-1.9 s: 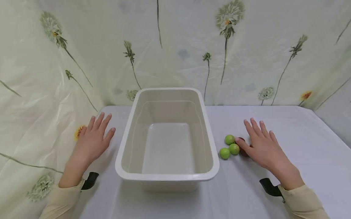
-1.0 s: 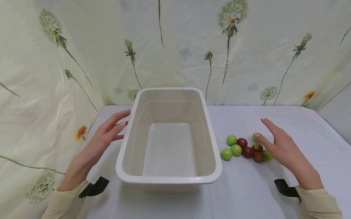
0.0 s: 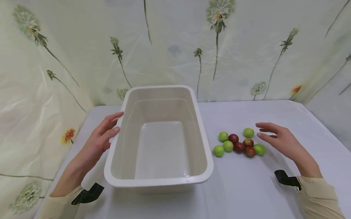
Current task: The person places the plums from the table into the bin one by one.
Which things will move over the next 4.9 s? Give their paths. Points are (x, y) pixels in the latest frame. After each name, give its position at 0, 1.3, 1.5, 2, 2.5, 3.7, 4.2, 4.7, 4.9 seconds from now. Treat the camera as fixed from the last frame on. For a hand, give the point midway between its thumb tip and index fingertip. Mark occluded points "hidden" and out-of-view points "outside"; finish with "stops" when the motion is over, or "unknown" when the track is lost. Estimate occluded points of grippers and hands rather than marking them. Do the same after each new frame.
green plum with orange blush: (248, 133) (248, 133) (249, 132) (248, 127) (242, 124) (225, 119) (222, 115) (220, 109) (220, 107)
right hand: (260, 129) (251, 131) (251, 130) (251, 126) (246, 122) (230, 118) (227, 114) (226, 109) (225, 107)

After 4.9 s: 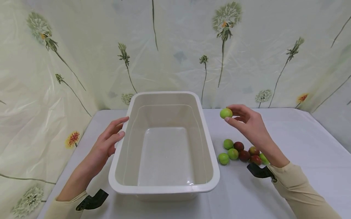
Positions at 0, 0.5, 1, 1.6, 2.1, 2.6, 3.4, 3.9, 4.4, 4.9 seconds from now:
green plum with orange blush: (226, 114) (224, 108) (217, 101) (200, 101) (185, 105) (173, 120) (171, 143) stops
right hand: (231, 113) (229, 107) (222, 102) (207, 103) (193, 106) (181, 120) (182, 121) (187, 116) (204, 113) (223, 117)

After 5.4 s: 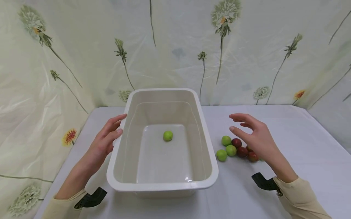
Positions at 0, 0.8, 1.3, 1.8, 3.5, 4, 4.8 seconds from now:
green plum: (263, 154) (263, 154) (263, 154) (263, 154) (262, 152) (259, 144) (249, 134)
right hand: (235, 122) (250, 132) (258, 138) (264, 145) (264, 148) (262, 141) (254, 132)

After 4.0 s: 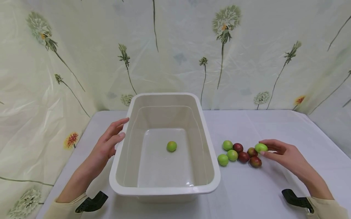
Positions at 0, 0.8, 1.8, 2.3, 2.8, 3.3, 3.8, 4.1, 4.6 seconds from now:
green plum: (261, 148) (251, 138) (236, 127) (230, 122) (225, 116) (218, 111) (209, 107) (201, 107) (184, 111)
right hand: (263, 146) (255, 137) (239, 126) (234, 120) (229, 116) (223, 112) (214, 109) (207, 109) (190, 113)

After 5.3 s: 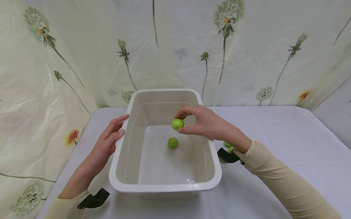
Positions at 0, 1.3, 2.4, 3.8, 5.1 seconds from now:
green plum: (178, 124) (184, 183) stops
red and yellow plum: (255, 150) (255, 150) (255, 150) (255, 150) (252, 139)
right hand: (184, 126) (204, 115) (243, 122) (260, 144) (256, 138)

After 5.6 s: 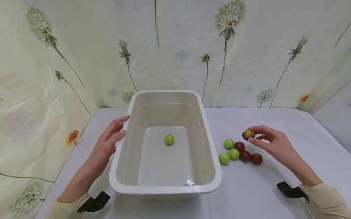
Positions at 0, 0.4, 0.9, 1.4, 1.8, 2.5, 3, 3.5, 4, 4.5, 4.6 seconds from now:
red and yellow plum: (248, 134) (245, 129) (239, 124) (236, 120) (233, 116) (228, 110) (221, 105) (204, 105) (189, 108) (178, 119) (178, 122)
right hand: (253, 134) (250, 129) (245, 124) (242, 119) (239, 116) (235, 110) (227, 105) (212, 106) (197, 110) (185, 119) (185, 122)

